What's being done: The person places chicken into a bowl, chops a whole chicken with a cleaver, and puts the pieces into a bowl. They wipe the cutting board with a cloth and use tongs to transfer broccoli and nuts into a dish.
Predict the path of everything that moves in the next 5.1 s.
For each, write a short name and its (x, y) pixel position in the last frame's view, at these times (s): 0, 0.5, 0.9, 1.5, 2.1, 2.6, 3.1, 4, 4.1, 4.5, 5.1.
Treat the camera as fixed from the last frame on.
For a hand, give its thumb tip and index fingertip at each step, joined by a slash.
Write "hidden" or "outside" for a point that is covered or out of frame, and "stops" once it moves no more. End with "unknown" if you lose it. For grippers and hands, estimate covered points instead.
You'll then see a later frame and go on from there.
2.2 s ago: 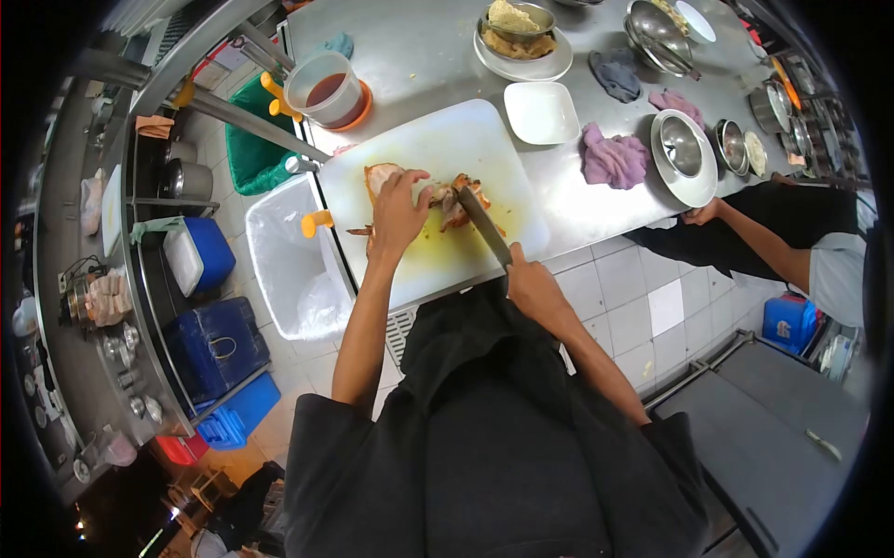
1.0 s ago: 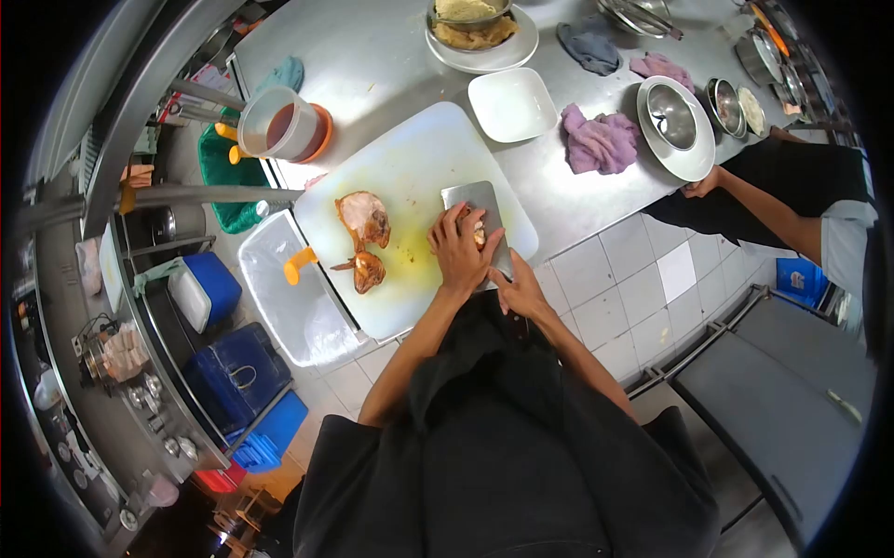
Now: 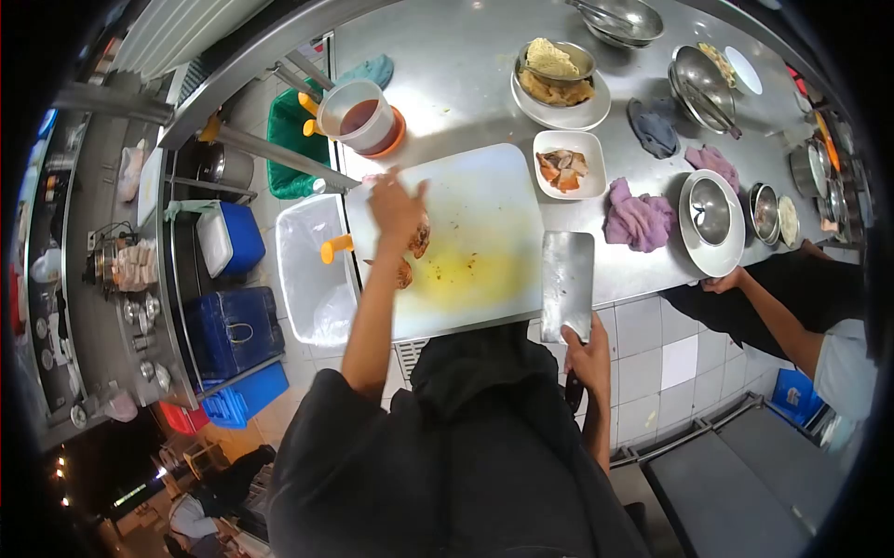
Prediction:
cleaver with black handle: (567, 289) (552, 269) (539, 274) (535, 273) (490, 220) (502, 224) (542, 250) (492, 219) (485, 237) stops
roast chicken leg: (418, 232) (459, 224) (456, 233) (455, 246) stops
left hand: (425, 179)/(395, 165) (460, 230)/(459, 215) (446, 243)/(440, 220) (436, 234)/(452, 208) (448, 248)/(437, 237) (447, 240)/(436, 223) (410, 192)/(402, 184) (443, 254)/(439, 248) stops
right hand: (565, 325)/(572, 314) (557, 305)/(570, 290) (547, 310)/(558, 297) (542, 306)/(552, 297) (530, 253)/(533, 244) (533, 255)/(540, 240) (550, 279)/(560, 265) (497, 277)/(510, 266) (491, 284)/(502, 271) (498, 282)/(507, 270) (482, 298)/(492, 294)

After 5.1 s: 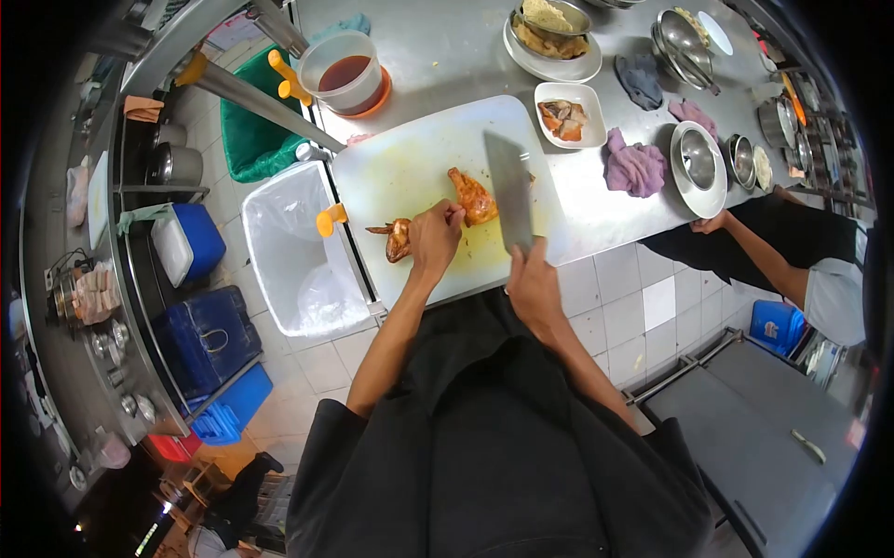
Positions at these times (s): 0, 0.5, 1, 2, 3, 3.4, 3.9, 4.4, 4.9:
cleaver with black handle: (510, 194) (542, 212) (589, 242) (508, 234) (624, 217) (543, 218) (543, 228) (529, 220) (507, 206)
roast chicken leg: (474, 198) (481, 205) (478, 201) (493, 194) (585, 113) (573, 118) stops
roast chicken wing: (398, 239) (398, 239) (398, 239) (398, 239) (398, 239) (401, 238) (400, 205) (447, 173) (447, 171)
left hand: (459, 207)/(457, 207) (480, 177)/(472, 174) (518, 174)/(513, 169) (511, 193)/(505, 176) (595, 115)/(586, 96) (415, 252)/(395, 257) (405, 202)/(376, 205) (456, 185)/(441, 160) (464, 182)/(440, 155)
right hand: (511, 253)/(522, 247) (548, 255)/(562, 248) (591, 278)/(598, 277) (499, 260)/(512, 252) (619, 242)/(623, 235) (555, 253)/(556, 239) (555, 261)/(562, 252) (551, 260)/(557, 244) (526, 252)/(530, 233)

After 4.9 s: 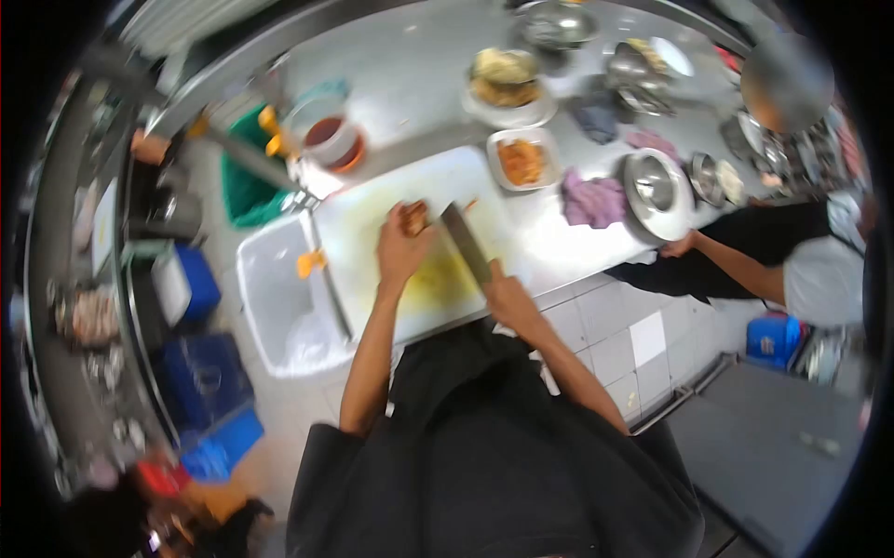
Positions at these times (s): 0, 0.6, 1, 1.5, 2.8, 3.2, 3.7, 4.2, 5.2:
cleaver with black handle: (467, 247) (462, 279) (450, 268) (460, 287) (491, 193) (411, 250) (482, 293) (430, 266) (337, 375)
roast chicken wing: (413, 219) (409, 241) (408, 243) (412, 244) (540, 139) (540, 139) (540, 139) hidden hidden
left hand: (426, 227)/(404, 204) (407, 225)/(409, 220) (401, 224)/(405, 220) (414, 226)/(410, 227) (387, 133)/(375, 115) (319, 251)/(291, 228) (307, 216)/(271, 211) (245, 294)/(222, 296) (246, 391)/(237, 401)
right hand: (487, 288)/(489, 271) (490, 313)/(496, 302) (478, 308)/(482, 297) (491, 323)/(496, 312) (519, 240)/(517, 219) (440, 287)/(436, 264) (477, 317)/(482, 315) (430, 288)/(444, 280) (358, 393)/(347, 378)

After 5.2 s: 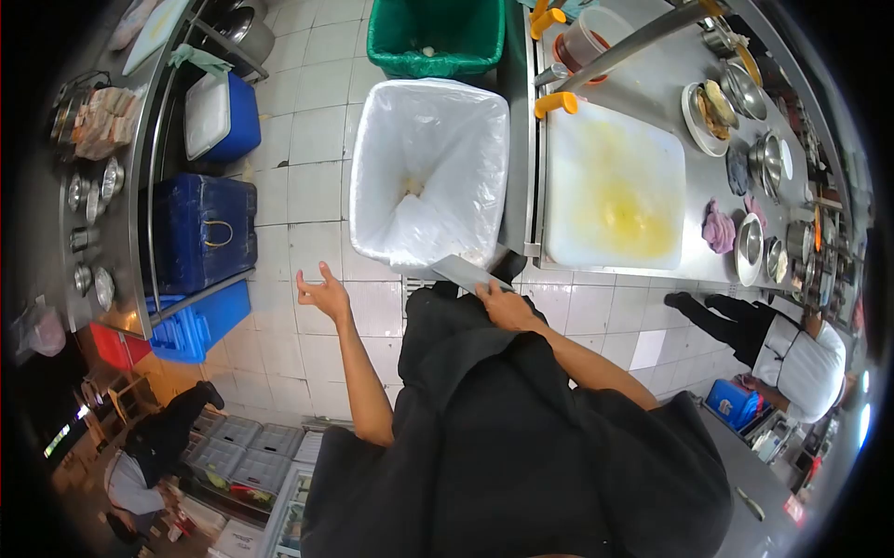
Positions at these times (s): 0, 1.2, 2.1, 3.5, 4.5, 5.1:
cleaver with black handle: (464, 275) (550, 173) stops
purple cloth: (718, 229) (718, 229) (725, 233) (599, 245) (715, 208) (713, 222)
left hand: (321, 260)/(295, 270) (639, 139)/(629, 105) (733, 226)/(725, 222) (506, 202)/(486, 188) (708, 174)/(705, 152) (771, 154)/(756, 141)
right hand: (489, 303)/(481, 283) (582, 182)/(576, 168) (738, 258)/(734, 253) (612, 246)/(609, 235) (724, 211)/(731, 207) (751, 276)/(741, 279)

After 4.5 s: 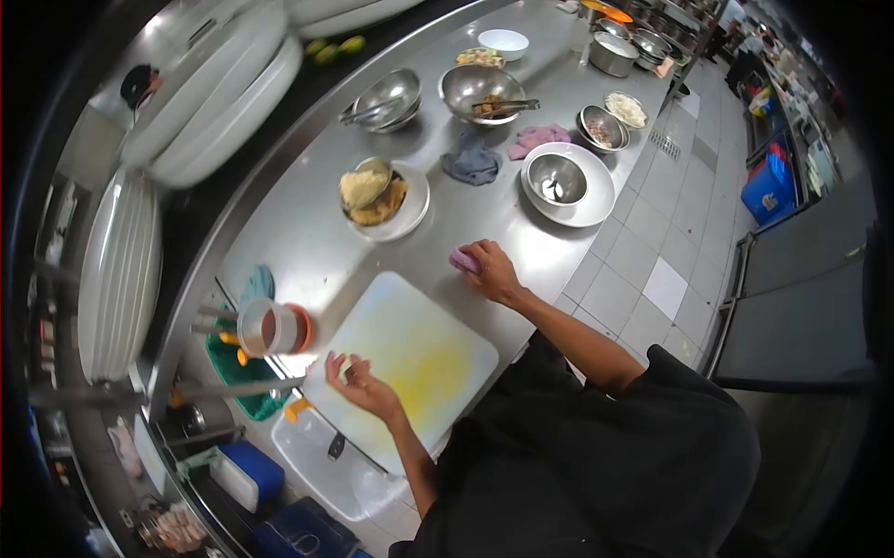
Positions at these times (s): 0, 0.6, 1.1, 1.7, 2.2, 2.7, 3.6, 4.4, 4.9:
purple cloth: (464, 261) (493, 254) stops
large steel mixing bowl: (482, 93) (481, 93) (484, 85) (539, 115) (478, 113) (488, 102) stops
metal tongs: (507, 106) (507, 106) (507, 106) (572, 189) (582, 155) (489, 102) stops
fried chicken chunks: (487, 105) (487, 105) (487, 105) (543, 175) stops
steel bowl of white food: (626, 110) (626, 110) (626, 110) (626, 110) (626, 110) (626, 110) (585, 81) hidden hidden
round white bowl: (503, 43) (503, 43) (503, 43) (503, 43) (503, 43) (503, 43) hidden hidden (534, 72)
left hand: (353, 354)/(330, 350) (457, 96)/(441, 111) (449, 99)/(442, 94) (520, 141)/(520, 149) (452, 140)/(444, 141) (468, 120)/(458, 119) (584, 135)/(575, 133) (445, 96)/(432, 103) (487, 76)/(476, 80)
right hand: (460, 266)/(462, 247) (602, 193)/(605, 202) (587, 113)/(601, 82) (596, 166)/(592, 156) (606, 119)/(603, 120) (572, 82)/(571, 82) (610, 72)/(604, 68) (496, 54)/(493, 53) (543, 54)/(542, 55)

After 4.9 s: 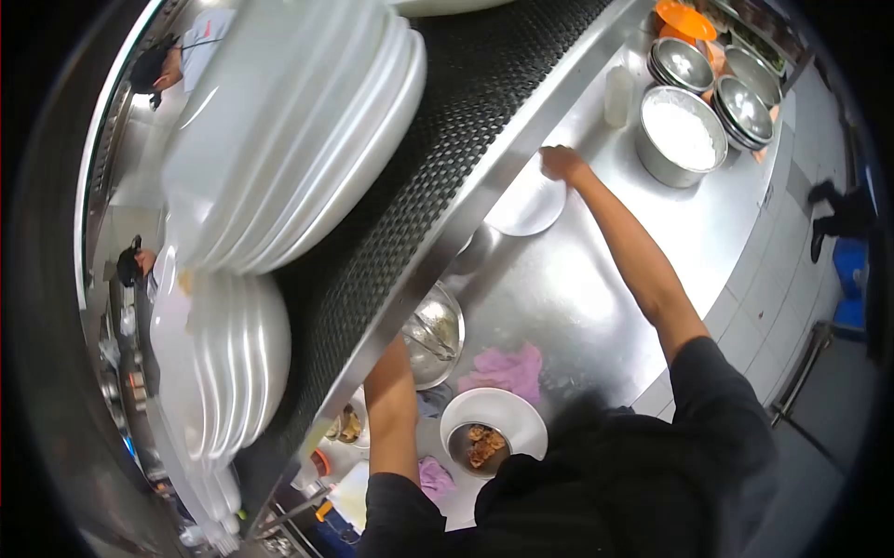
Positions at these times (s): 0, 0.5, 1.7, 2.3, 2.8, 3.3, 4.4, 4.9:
purple cloth: (434, 478) hidden (418, 483) (398, 477) stops
round white bowl: (528, 199) (533, 216) (450, 327) (450, 327) (450, 327) (450, 327) hidden hidden
white plate with stacked noodle bowls: (347, 422) (347, 422) (347, 422) (345, 423) (337, 408) (325, 434) stops
small square white dish: hidden hidden hidden hidden hidden (323, 509) (345, 429) (331, 466)
left hand: (411, 311)/(405, 304) (463, 233)/(449, 226) (420, 480)/(411, 474) (363, 440)/(383, 438) (346, 427)/(360, 423) (358, 437)/(379, 433) (381, 399)/(370, 394) (384, 483)/(379, 477)
right hand: (544, 160)/(545, 155) (545, 188)/(547, 176) (374, 442)/(381, 435) (188, 478)/(162, 465) (138, 541)/(115, 536) (369, 459)/(379, 447) (426, 407)/(418, 383) (424, 503)/(402, 496)

